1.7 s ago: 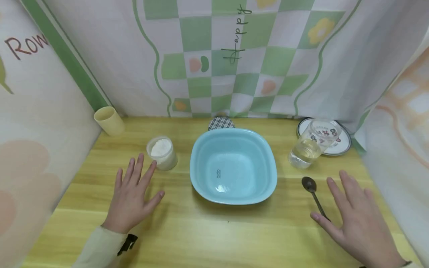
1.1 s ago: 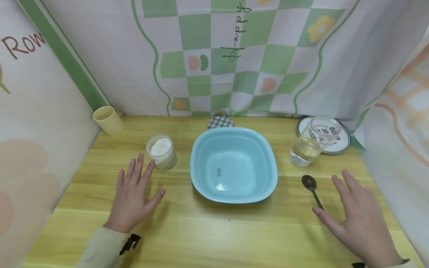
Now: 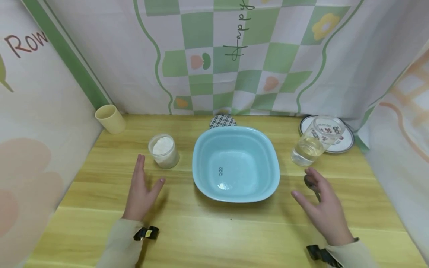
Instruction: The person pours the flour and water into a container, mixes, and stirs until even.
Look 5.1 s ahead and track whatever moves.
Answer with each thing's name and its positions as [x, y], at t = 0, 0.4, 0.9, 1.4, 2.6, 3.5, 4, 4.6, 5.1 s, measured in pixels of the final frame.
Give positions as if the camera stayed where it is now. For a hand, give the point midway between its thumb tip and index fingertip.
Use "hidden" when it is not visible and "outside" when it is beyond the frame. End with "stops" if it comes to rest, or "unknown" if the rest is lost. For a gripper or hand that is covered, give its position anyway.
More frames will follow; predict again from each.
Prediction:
clear plastic jar of flour: [164, 151] [164, 151] [164, 151] [164, 151] [164, 153] [172, 152] [199, 143] [217, 142] [226, 142]
left hand: [162, 167] [163, 163] [167, 160] [170, 152] [173, 153] [183, 152] [209, 145] [226, 144] [235, 144]
right hand: [310, 178] [298, 171] [290, 163] [283, 157] stops

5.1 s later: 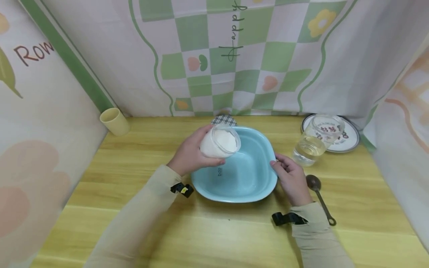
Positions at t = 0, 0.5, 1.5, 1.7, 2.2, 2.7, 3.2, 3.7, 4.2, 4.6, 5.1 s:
clear plastic jar of flour: [220, 142] [223, 149] [222, 157] [225, 150] [224, 159] [224, 157] [223, 158] [224, 159] [222, 161] [221, 154] [217, 155]
left hand: [230, 145] [233, 150] [233, 157] [235, 155] [234, 160] [234, 160] [234, 158] [235, 159] [233, 159] [232, 155] [227, 156]

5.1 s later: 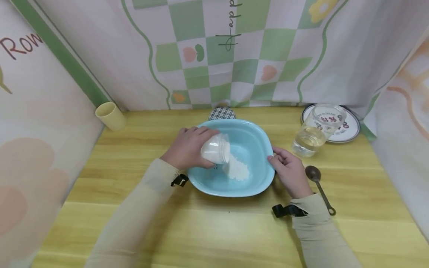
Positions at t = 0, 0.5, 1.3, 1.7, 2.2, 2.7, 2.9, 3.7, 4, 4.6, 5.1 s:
clear plastic jar of flour: [216, 149] [221, 155] [218, 150] [209, 144] [185, 136] [158, 132] [156, 137] [159, 150] stops
left hand: [226, 150] [231, 154] [226, 152] [218, 147] [196, 136] [170, 130] [167, 134] [168, 148] [167, 148] [161, 146] [166, 145]
right hand: [277, 151] [276, 150] [276, 151] [276, 151] [276, 151] [276, 151] [276, 151] [276, 151] [276, 151] [285, 155] [294, 159]

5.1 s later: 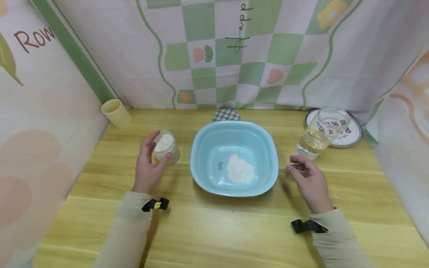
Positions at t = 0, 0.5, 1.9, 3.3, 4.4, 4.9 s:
tall clear glass water jar: [320, 135] [320, 135] [320, 135] [315, 139] [298, 156] [293, 163]
left hand: [174, 143] [188, 149] [203, 151] stops
right hand: [298, 161] [307, 155] [329, 135] [316, 139] [302, 153] [297, 163]

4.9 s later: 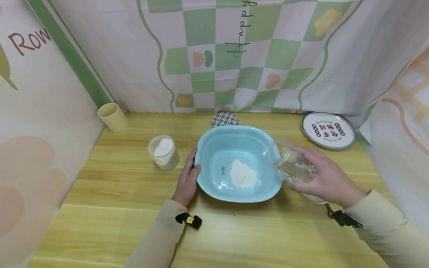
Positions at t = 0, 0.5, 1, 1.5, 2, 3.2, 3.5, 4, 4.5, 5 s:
right hand: [297, 165] [297, 170] [299, 173] stops

